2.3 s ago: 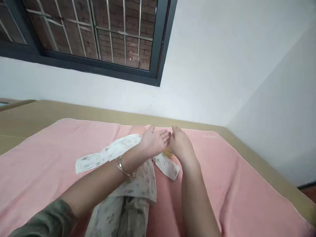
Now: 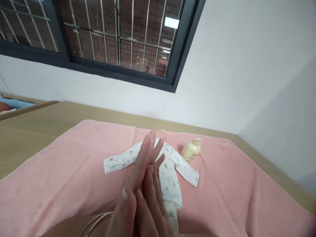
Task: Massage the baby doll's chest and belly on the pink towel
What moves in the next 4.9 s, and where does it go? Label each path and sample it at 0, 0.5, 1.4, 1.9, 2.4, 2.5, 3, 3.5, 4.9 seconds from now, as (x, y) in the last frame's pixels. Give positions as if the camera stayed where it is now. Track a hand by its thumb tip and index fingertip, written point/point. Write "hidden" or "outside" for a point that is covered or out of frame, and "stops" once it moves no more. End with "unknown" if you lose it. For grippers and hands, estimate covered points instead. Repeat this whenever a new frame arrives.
baby doll in white patterned pajamas: (165, 179) (165, 179) (165, 179) (154, 176) (154, 177) (154, 177) (155, 178) stops

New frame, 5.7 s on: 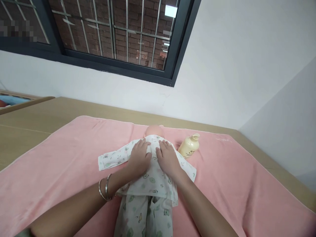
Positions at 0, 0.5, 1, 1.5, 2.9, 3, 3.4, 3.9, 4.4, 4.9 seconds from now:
right hand: (158, 147)/(159, 141) (160, 145)/(162, 140) (157, 149)/(156, 142) (153, 155)/(151, 146) (154, 153)/(155, 144) (157, 148)/(157, 142) (153, 155)/(153, 146) (155, 151)/(155, 144) (156, 148)/(158, 140) (154, 152)/(155, 144)

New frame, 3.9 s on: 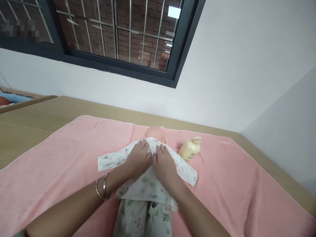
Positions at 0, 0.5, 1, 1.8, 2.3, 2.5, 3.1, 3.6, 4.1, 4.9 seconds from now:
left hand: (148, 154)/(149, 152) (150, 153)/(148, 145) (149, 152)/(149, 148) (152, 158)/(151, 147) (149, 151)/(151, 143) (147, 151)/(148, 143) (146, 153)/(149, 143) (146, 148)/(150, 142) (179, 131)/(187, 136) (160, 130)/(173, 137)
right hand: (156, 153)/(156, 146) (157, 150)/(159, 141) (154, 154)/(156, 145) (160, 148)/(160, 142) (158, 151)/(156, 143) (160, 148)/(158, 140) (155, 151)/(153, 143) (160, 150)/(156, 141) (203, 146)/(195, 133) (199, 141)/(194, 136)

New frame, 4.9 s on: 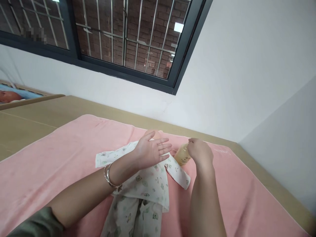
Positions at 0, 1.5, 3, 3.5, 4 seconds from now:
left hand: (156, 131)/(168, 139) (155, 155)/(164, 150) unknown
right hand: (193, 145)/(188, 140) (156, 153)/(165, 133) (94, 226)/(135, 155) unknown

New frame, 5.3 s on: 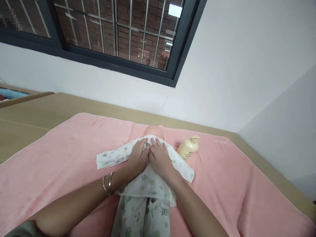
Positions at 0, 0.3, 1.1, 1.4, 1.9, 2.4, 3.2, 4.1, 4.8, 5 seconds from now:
left hand: (146, 146)/(148, 139) (147, 146)/(149, 140) (151, 153)/(151, 143) (150, 153)/(152, 143) (151, 153)/(151, 143) (151, 154)/(151, 144) (150, 152)/(150, 143) (152, 153)/(153, 145) (150, 152)/(152, 147) (146, 146)/(148, 141)
right hand: (150, 150)/(147, 143) (149, 154)/(151, 142) (156, 149)/(156, 141) (154, 150)/(156, 141) (158, 147)/(158, 140) (160, 148)/(158, 140) (158, 147)/(158, 139) (157, 148)/(158, 141) (155, 153)/(156, 145) (150, 161)/(150, 149)

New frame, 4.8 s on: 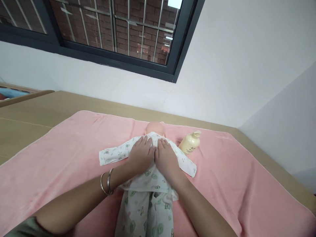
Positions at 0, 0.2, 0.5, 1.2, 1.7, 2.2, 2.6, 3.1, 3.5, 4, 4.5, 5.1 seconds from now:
baby doll in white patterned pajamas: (151, 172) (147, 172) (152, 172) (150, 172) (147, 172) (150, 172) (149, 171) (149, 168) (149, 166) (152, 170) stops
left hand: (152, 148)/(153, 143) (148, 142)/(150, 137) (151, 146)/(151, 138) (150, 146)/(152, 139) (149, 143)/(151, 139) (149, 144)/(151, 138) (146, 142)/(149, 136) (148, 143)/(150, 138) (147, 146)/(149, 139) (133, 167)/(136, 156) (132, 169)/(138, 161) (132, 170)/(136, 158)
right hand: (157, 148)/(157, 141) (152, 156)/(152, 145) (158, 143)/(159, 135) (154, 151)/(154, 141) (152, 152)/(154, 141) (156, 147)/(156, 139) (154, 147)/(154, 137) (157, 146)/(157, 136) (155, 148)/(156, 139) (173, 176)/(171, 161) (178, 180)/(171, 173) (177, 180)/(171, 173)

